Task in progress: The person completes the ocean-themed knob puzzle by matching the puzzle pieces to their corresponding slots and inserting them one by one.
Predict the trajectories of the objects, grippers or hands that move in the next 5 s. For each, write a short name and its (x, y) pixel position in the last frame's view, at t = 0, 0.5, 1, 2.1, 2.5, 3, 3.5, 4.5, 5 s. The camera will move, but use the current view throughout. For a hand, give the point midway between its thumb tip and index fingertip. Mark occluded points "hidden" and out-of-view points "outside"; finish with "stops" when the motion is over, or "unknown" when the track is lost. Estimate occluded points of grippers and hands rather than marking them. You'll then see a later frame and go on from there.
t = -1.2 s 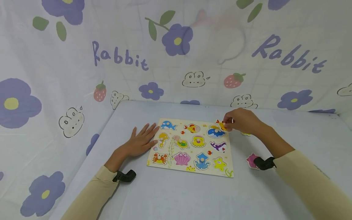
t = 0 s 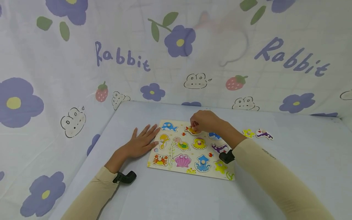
right hand: (194, 129) (194, 129) (194, 129) (204, 123) (224, 123) (239, 127) (244, 127) (248, 128) (247, 130)

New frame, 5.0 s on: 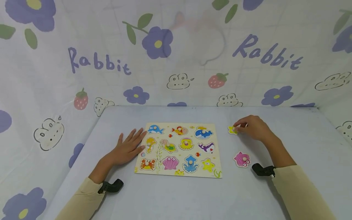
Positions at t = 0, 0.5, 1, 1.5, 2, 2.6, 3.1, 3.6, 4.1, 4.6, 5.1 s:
yellow starfish puzzle piece: (234, 130) (234, 130) (233, 133) (233, 134) (234, 134) (231, 131) (226, 133) (223, 139) (217, 142) (212, 145) (212, 156)
right hand: (233, 127) (231, 129) (232, 132) (231, 133) (231, 133) (228, 130) (223, 132) (221, 137) (215, 140) (210, 143) (210, 153)

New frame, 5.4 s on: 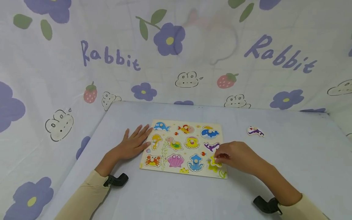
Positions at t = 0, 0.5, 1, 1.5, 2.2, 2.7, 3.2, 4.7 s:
right hand: (215, 157) (212, 160) (212, 161) (212, 162) (212, 162) (212, 162) (226, 150) (245, 159)

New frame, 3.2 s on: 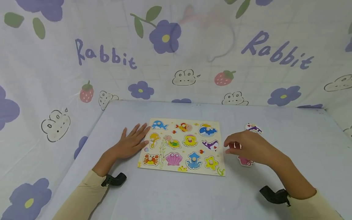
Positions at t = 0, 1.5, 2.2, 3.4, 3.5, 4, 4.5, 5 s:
pink shell puzzle piece: (246, 161) (246, 159) (245, 161) (231, 153) (227, 153) (201, 155) (182, 159) (174, 159)
right hand: (223, 147) (243, 156) (241, 157) (229, 148) (226, 149) (200, 151) (183, 153) (177, 154)

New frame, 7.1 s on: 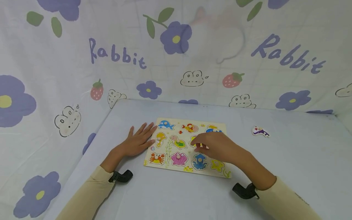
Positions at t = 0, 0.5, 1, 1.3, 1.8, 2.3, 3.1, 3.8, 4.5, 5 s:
right hand: (195, 146) (208, 136) (224, 126) (230, 123) (238, 120) (247, 118) (256, 125) (257, 131) (254, 130) (253, 131)

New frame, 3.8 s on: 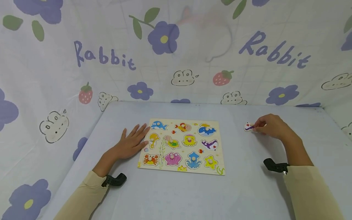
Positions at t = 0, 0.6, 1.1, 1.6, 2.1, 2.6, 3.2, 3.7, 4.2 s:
purple and white whale puzzle piece: (252, 127) (249, 129) (246, 130) (247, 131) (246, 131) (245, 127) (226, 134) (212, 144) (210, 145)
right hand: (250, 127) (246, 126) (246, 127) (244, 128) (244, 129) (243, 126) (226, 134) (214, 143) (210, 144)

